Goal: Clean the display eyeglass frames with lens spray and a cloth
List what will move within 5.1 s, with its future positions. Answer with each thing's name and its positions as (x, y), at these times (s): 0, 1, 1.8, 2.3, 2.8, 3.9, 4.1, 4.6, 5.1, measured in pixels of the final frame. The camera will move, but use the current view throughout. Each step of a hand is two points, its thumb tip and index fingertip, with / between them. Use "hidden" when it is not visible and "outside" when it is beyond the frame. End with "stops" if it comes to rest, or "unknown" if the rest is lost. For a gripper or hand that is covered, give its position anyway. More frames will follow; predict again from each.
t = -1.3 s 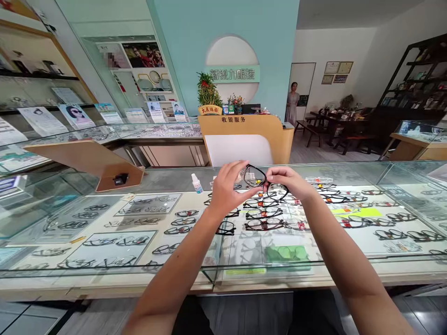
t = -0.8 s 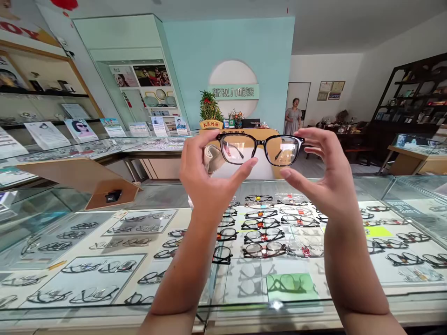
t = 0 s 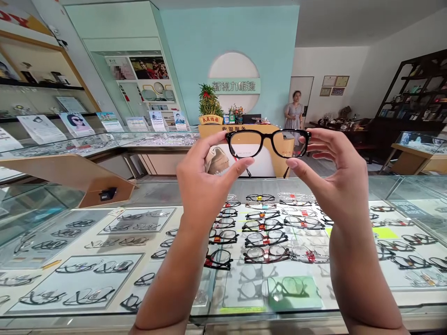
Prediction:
beige cleaning cloth: (218, 161) (220, 161) (219, 163) (219, 160) (222, 159) (224, 164) (226, 166) stops
left hand: (253, 158)/(229, 135) (254, 158)/(231, 138) (261, 162)/(232, 140) (258, 160)/(230, 134) (253, 156)/(232, 133) (258, 159)/(222, 132) (260, 161)/(222, 131) stops
right hand: (290, 160)/(303, 132) (291, 160)/(301, 135) (283, 165)/(285, 145) (283, 163)/(289, 143) (284, 160)/(301, 131) (291, 153)/(294, 129) (294, 151)/(295, 131) (311, 141)/(306, 133) (317, 140)/(311, 135)

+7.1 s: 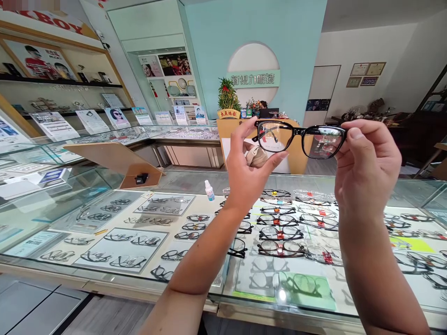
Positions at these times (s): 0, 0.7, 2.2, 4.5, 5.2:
black thick-rimmed eyeglasses: (300, 139) (292, 197) outside outside (326, 238)
beige cleaning cloth: (255, 156) (244, 209) outside outside outside
left hand: (291, 161)/(258, 120) (280, 211)/(249, 179) outside outside outside
right hand: (350, 131)/(347, 129) (333, 183)/(325, 184) outside outside (326, 242)/(333, 236)

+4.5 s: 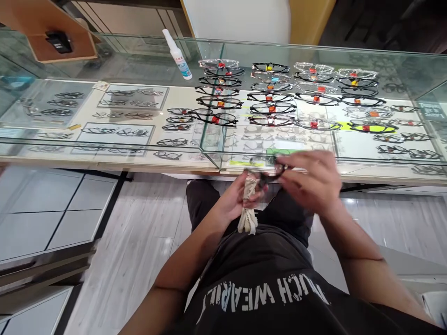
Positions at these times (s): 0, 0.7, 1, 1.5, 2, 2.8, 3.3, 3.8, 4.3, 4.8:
black thick-rimmed eyeglasses: (270, 175) (315, 106) (318, 108) (323, 110) stops
black eyeglasses with red tag: (318, 100) (318, 100) (318, 100) (315, 98) (328, 67) (257, 199) (258, 200) (256, 202) (264, 200) (269, 195)
beige cleaning cloth: (249, 205) (227, 209) (229, 207) (229, 208) (223, 211) (240, 219) (246, 204) (246, 204) (246, 200) (237, 185)
left hand: (252, 168)/(264, 176) (225, 176)/(235, 180) (226, 174)/(234, 178) (228, 176)/(236, 179) (230, 182)/(235, 184) (258, 201)/(254, 196) (258, 194)/(255, 193) (258, 197)/(255, 196) (260, 198)/(254, 195) (246, 183)/(248, 176)
right hand: (280, 178)/(278, 176) (313, 112)/(320, 109) (317, 113)/(324, 113) (310, 97)/(328, 96) (335, 74)/(331, 75) (265, 202)/(258, 205) (264, 199)/(261, 193) (260, 201)/(260, 202) (264, 198)/(266, 202) (271, 194)/(274, 199)

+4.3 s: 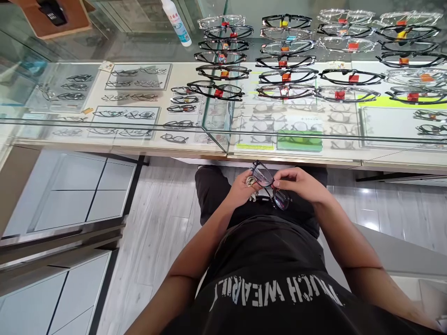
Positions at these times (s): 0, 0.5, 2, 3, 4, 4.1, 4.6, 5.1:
black eyeglasses with red tag: (271, 186) (277, 182) (272, 173) (285, 177) (300, 175) (303, 174) (295, 182) (288, 192)
beige cleaning cloth: (251, 186) (242, 169) (257, 199) (267, 202) hidden hidden (136, 71) (136, 71)
white lens spray bottle: (177, 22) (177, 22) (177, 22) (177, 22) (171, 16) (171, 16) (123, 81) (245, 186)
left hand: (267, 185)/(261, 180) (251, 167)/(255, 160) (277, 205)/(278, 204) (288, 220)/(282, 207) unknown
right hand: (271, 184)/(274, 189) (280, 180)/(283, 186) (276, 175)/(280, 176) (292, 176)/(290, 176) (305, 174)/(302, 175) (307, 174)/(304, 175) (301, 181)/(298, 181) (293, 193)/(292, 193)

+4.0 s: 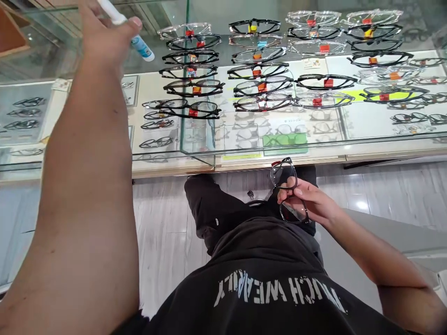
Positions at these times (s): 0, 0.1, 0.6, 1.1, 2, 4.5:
black eyeglasses with red tag: (289, 191) (292, 190) (285, 198) (280, 208) (274, 203) (287, 192)
beige cleaning cloth: hidden hidden (87, 117) (87, 117) (87, 117) (141, 221)
white lens spray bottle: (125, 30) (125, 29) (70, 141) (234, 224) (252, 203) (112, 101)
right hand: (293, 192)/(291, 190) (296, 192)/(293, 190) (291, 198)/(288, 196) (285, 208)/(284, 207) (276, 204)/(279, 206) (291, 191)/(289, 191)

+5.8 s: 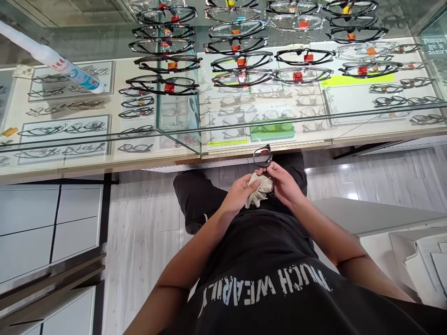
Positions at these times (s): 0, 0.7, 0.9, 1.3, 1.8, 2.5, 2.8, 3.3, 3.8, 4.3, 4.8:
black eyeglasses with red tag: (264, 169) (264, 167) (265, 168) (265, 168) (263, 168) (258, 165) (258, 166) (265, 175) (265, 174) (263, 178) (260, 178)
beige cleaning cloth: (258, 190) (263, 187) (263, 188) (262, 187) (261, 185) (258, 183) (255, 186) (247, 179) (249, 177) (248, 174) (251, 173)
left hand: (263, 181)/(262, 180) (273, 182)/(268, 181) (265, 176)/(265, 183) (268, 176)/(267, 176) (270, 181)/(266, 179) (267, 180)/(262, 176) (256, 169)/(259, 174) (240, 161)/(248, 171) (247, 162)/(253, 164) (250, 161)/(251, 157) (260, 176)/(257, 169)
right hand: (267, 167)/(270, 172) (268, 166)/(270, 170) (267, 167)/(269, 171) (267, 170)/(268, 173) (266, 167)/(267, 171) (261, 164)/(264, 169) (259, 165)/(262, 171) (268, 172)/(271, 176) (268, 172)/(271, 176) (263, 176)/(266, 181) (263, 175)/(265, 181)

